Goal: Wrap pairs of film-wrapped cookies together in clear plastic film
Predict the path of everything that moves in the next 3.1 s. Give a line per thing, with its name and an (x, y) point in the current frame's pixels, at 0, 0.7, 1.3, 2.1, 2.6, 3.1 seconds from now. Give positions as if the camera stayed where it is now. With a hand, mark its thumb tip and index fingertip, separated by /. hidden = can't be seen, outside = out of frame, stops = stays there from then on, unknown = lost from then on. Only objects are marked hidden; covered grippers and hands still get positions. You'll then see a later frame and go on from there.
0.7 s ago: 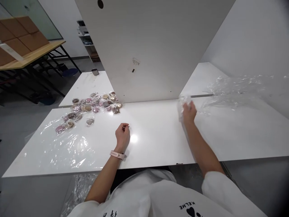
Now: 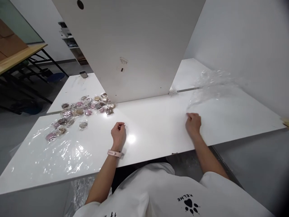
clear plastic film sheet: (199, 102) (139, 128) (130, 128) (155, 129) (151, 128) (147, 126)
film-wrapped cookie: (109, 111) (109, 111) (109, 111) (106, 112) (106, 110) (95, 110)
left hand: (123, 126)/(124, 125) (112, 136)/(111, 131) (115, 113)/(109, 108) (108, 114)/(105, 111) (110, 111)/(105, 108) (94, 110)/(95, 110)
right hand: (189, 117)/(185, 115) (161, 139)/(159, 137) (140, 124)/(142, 122) (147, 132)/(147, 124) (139, 139)/(136, 130) (132, 136)/(130, 126)

